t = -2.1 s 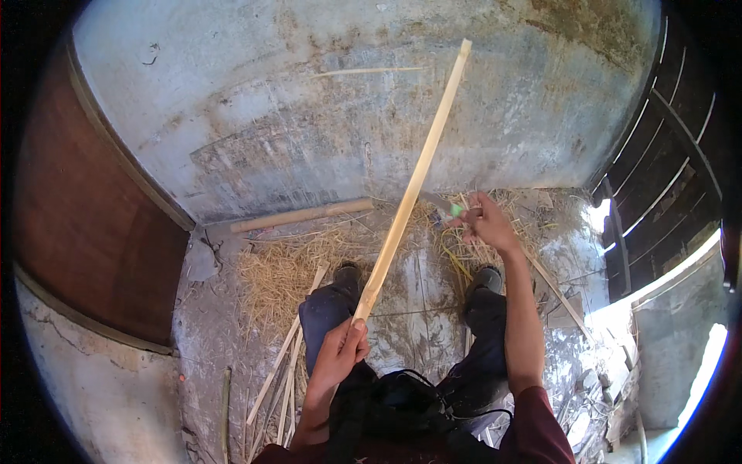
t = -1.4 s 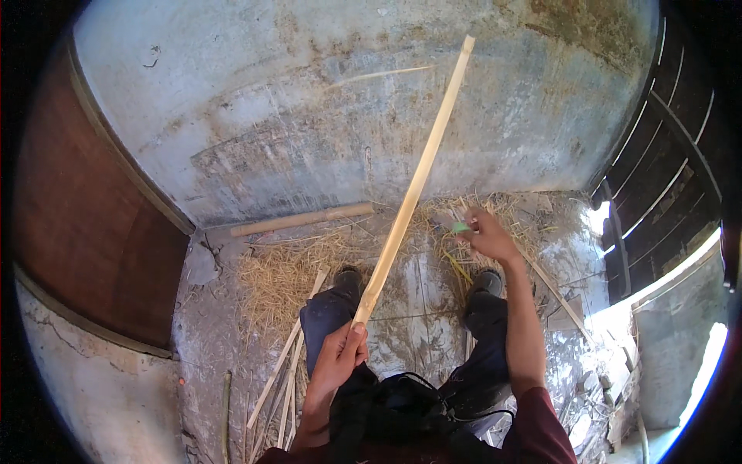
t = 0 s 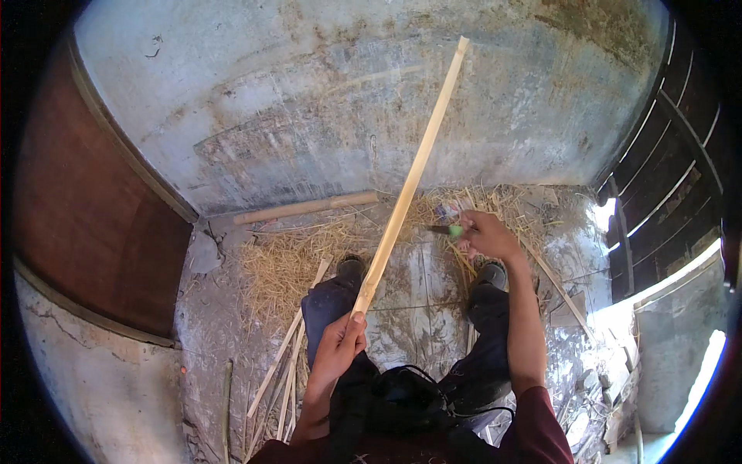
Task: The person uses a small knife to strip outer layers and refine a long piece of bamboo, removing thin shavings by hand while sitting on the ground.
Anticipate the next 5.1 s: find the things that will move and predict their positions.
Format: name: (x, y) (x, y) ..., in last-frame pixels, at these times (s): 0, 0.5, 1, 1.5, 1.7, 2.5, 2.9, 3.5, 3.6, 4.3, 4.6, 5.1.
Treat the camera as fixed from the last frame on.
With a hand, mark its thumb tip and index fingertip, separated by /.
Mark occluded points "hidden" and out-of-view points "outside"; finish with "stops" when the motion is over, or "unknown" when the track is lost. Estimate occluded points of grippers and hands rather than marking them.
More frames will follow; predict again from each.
long bamboo strip: (403, 202) (394, 204) (401, 204) (405, 202) (397, 204) (395, 207) (402, 203) (394, 201) (398, 199) (388, 202) (403, 204) (393, 212)
green-handled knife: (451, 230) (431, 222) (447, 208) (470, 204) (445, 204) (429, 219) (446, 216) (479, 174) (458, 184) (413, 243) (410, 265) (393, 290)
left hand: (357, 313)/(361, 336) (356, 314)/(361, 335) (355, 316)/(359, 337) (357, 315)/(362, 336) (356, 316)/(361, 337) (354, 317)/(358, 338) (354, 317)/(358, 338) (353, 315)/(359, 337) (354, 314)/(362, 336) (344, 307)/(367, 327) (346, 317)/(365, 345) (346, 330)/(364, 360)
right hand: (469, 230)/(471, 229) (461, 225)/(461, 219) (464, 215)/(469, 210) (471, 211)/(478, 207) (474, 213)/(481, 207) (460, 219)/(468, 214) (464, 219)/(471, 216) (500, 186)/(504, 173) (483, 193)/(485, 176) (425, 253)/(424, 235) (417, 267)/(420, 247) (393, 299)/(401, 274)

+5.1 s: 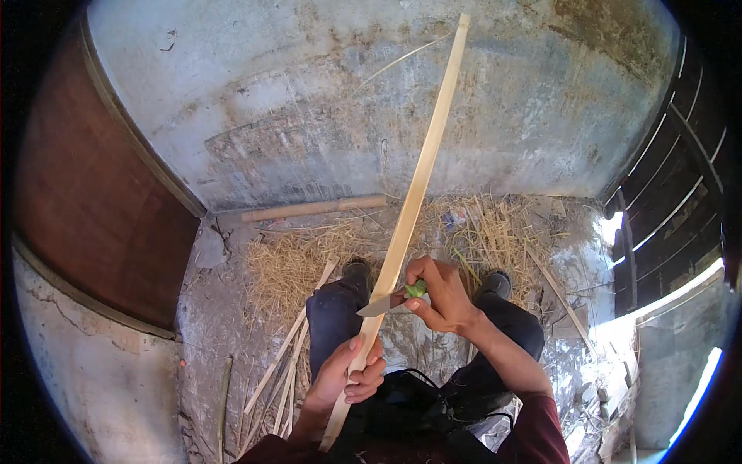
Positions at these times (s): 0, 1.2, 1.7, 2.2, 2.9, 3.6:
long bamboo strip: (408, 217) (412, 217) (409, 221) (410, 217) (377, 212) (382, 215)
green-handled knife: (403, 295) (405, 298) (411, 287) (412, 282) (415, 277) (419, 281)
left hand: (354, 332)/(370, 362) (363, 336)/(363, 363) (373, 344)/(380, 363) (351, 335)/(379, 360) (336, 335)/(356, 355) (341, 334)/(361, 356)
right hand: (403, 303)/(413, 279) (400, 312)/(414, 295) (403, 303)/(413, 283) (406, 291)/(417, 267) (421, 294)/(419, 276) (428, 292)/(422, 284)

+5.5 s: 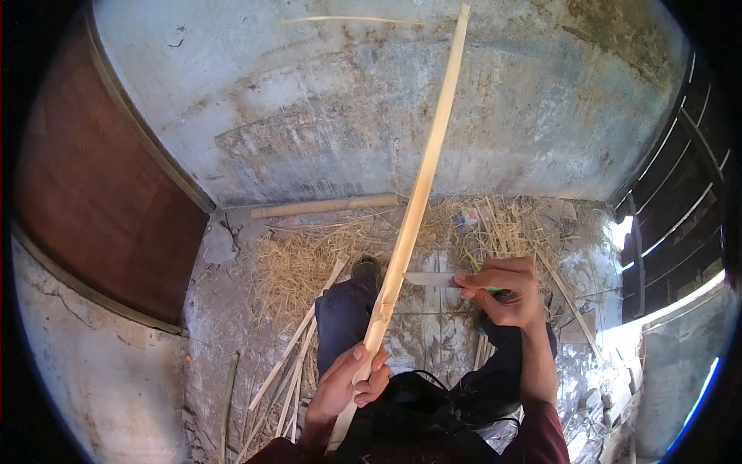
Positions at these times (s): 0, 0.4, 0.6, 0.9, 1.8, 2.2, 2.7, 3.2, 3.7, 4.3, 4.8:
long bamboo strip: hidden (408, 217) (411, 216) (413, 217) (413, 219) (408, 220) (422, 220) (418, 222) (417, 220) (426, 221) (429, 227)
green-handled knife: (456, 281) (452, 278) (449, 284) (450, 284) (454, 278) (451, 270) (466, 265) (463, 260) (463, 256) (493, 239) (434, 287)
right hand: (469, 290)/(463, 278) (464, 290)/(456, 279) (464, 293)/(456, 282) (465, 292)/(456, 280) (467, 286)/(460, 276) (462, 278)/(457, 267) (476, 273)/(473, 266) (469, 267)/(466, 258) (470, 265)/(466, 255) (494, 246)/(494, 239) (441, 298)/(437, 287)

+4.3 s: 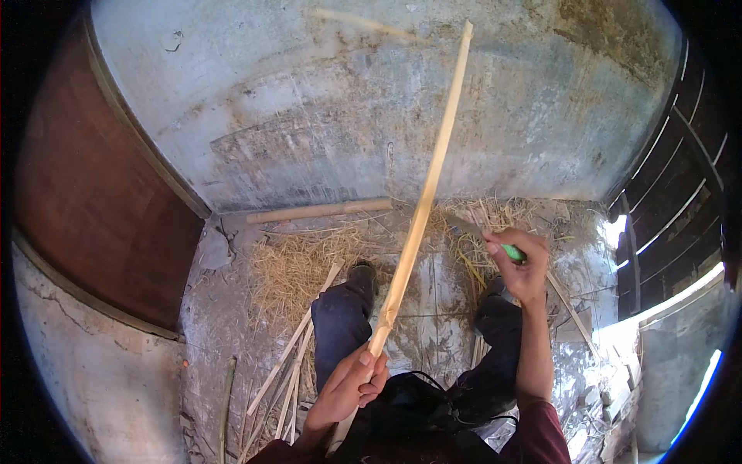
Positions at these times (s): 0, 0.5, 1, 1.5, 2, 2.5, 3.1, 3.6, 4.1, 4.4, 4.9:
long bamboo strip: (420, 222) (422, 228) (430, 235) (422, 234) (430, 236) (423, 239) (409, 245) (424, 260) (424, 256) (397, 235) (411, 229)
green-handled knife: (486, 238) (428, 286) (442, 259) (435, 255) (478, 231) (435, 263) (431, 226) (470, 183) (498, 171) (472, 205) (428, 259)
left hand: (368, 349)/(379, 372) (374, 346)/(385, 369) (386, 351)/(392, 370) (385, 350)/(390, 367) (381, 352)/(393, 371) (382, 342)/(396, 362) (385, 345)/(394, 355) (385, 366)/(391, 377) (377, 368)/(389, 378) (361, 331)/(386, 340) (394, 315)/(394, 317)
right hand: (487, 245)/(486, 238) (435, 297)/(432, 286) (444, 271)/(444, 262) (448, 257)/(447, 251) (477, 237)/(477, 229) (437, 271)/(443, 265) (433, 228)/(437, 226) (464, 186)/(469, 188) (500, 175)/(501, 179) (475, 214)/(480, 206) (434, 271)/(438, 254)

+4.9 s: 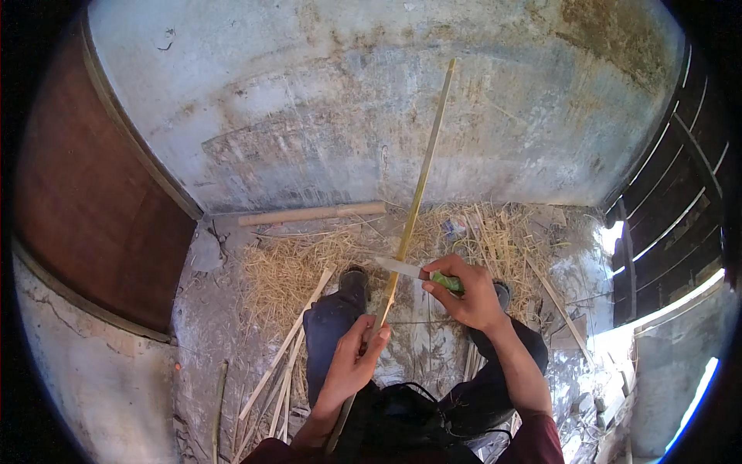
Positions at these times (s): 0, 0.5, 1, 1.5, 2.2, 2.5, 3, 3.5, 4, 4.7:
green-handled knife: (422, 274) (428, 277) (421, 288) (465, 259) (422, 276) (429, 271) (462, 245) (437, 250) (462, 240) (477, 225)
left hand: (386, 330)/(386, 332) (396, 316)/(391, 317) (382, 309)/(386, 332) (372, 311)/(381, 337) (377, 317)/(380, 344) (381, 324)/(388, 344) (389, 331)/(389, 343) (393, 335)/(389, 345) (394, 339)/(388, 347) (385, 354)/(380, 358)
right hand: (428, 286)/(432, 269) (427, 287)/(432, 263) (428, 297)/(420, 279) (462, 269)/(472, 251) (437, 284)/(441, 269) (440, 280)/(443, 265) (465, 259)/(467, 252) (452, 258)/(457, 247) (473, 248)/(472, 244) (486, 233)/(489, 221)

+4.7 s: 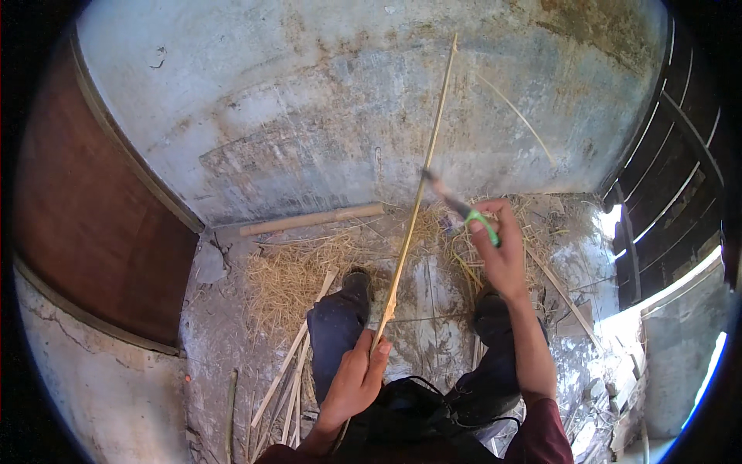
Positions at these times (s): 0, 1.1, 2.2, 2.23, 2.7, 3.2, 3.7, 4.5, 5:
long bamboo strip: (406, 245) (408, 262) (415, 264) (419, 266) (448, 267) (464, 268) (438, 273) (421, 269) (410, 247)
green-handled knife: (467, 213) (567, 115) (476, 164) (478, 163) (525, 135) (536, 133) (549, 189) (459, 238) (421, 295)
left hand: (386, 345)/(382, 349) (377, 377)/(372, 377) (373, 385)/(369, 386) (373, 387)/(369, 388) (374, 403)/(371, 386) (371, 406)/(366, 401) (370, 405)/(366, 389) (382, 363)/(384, 378) (381, 351)/(386, 364)
right hand: (476, 220)/(478, 208) (547, 133)/(534, 139) (485, 175)/(483, 163) (487, 174)/(483, 160) (526, 147)/(522, 137) (547, 140)/(545, 136) (559, 206)/(552, 209) (456, 247)/(461, 233) (422, 305)/(428, 291)

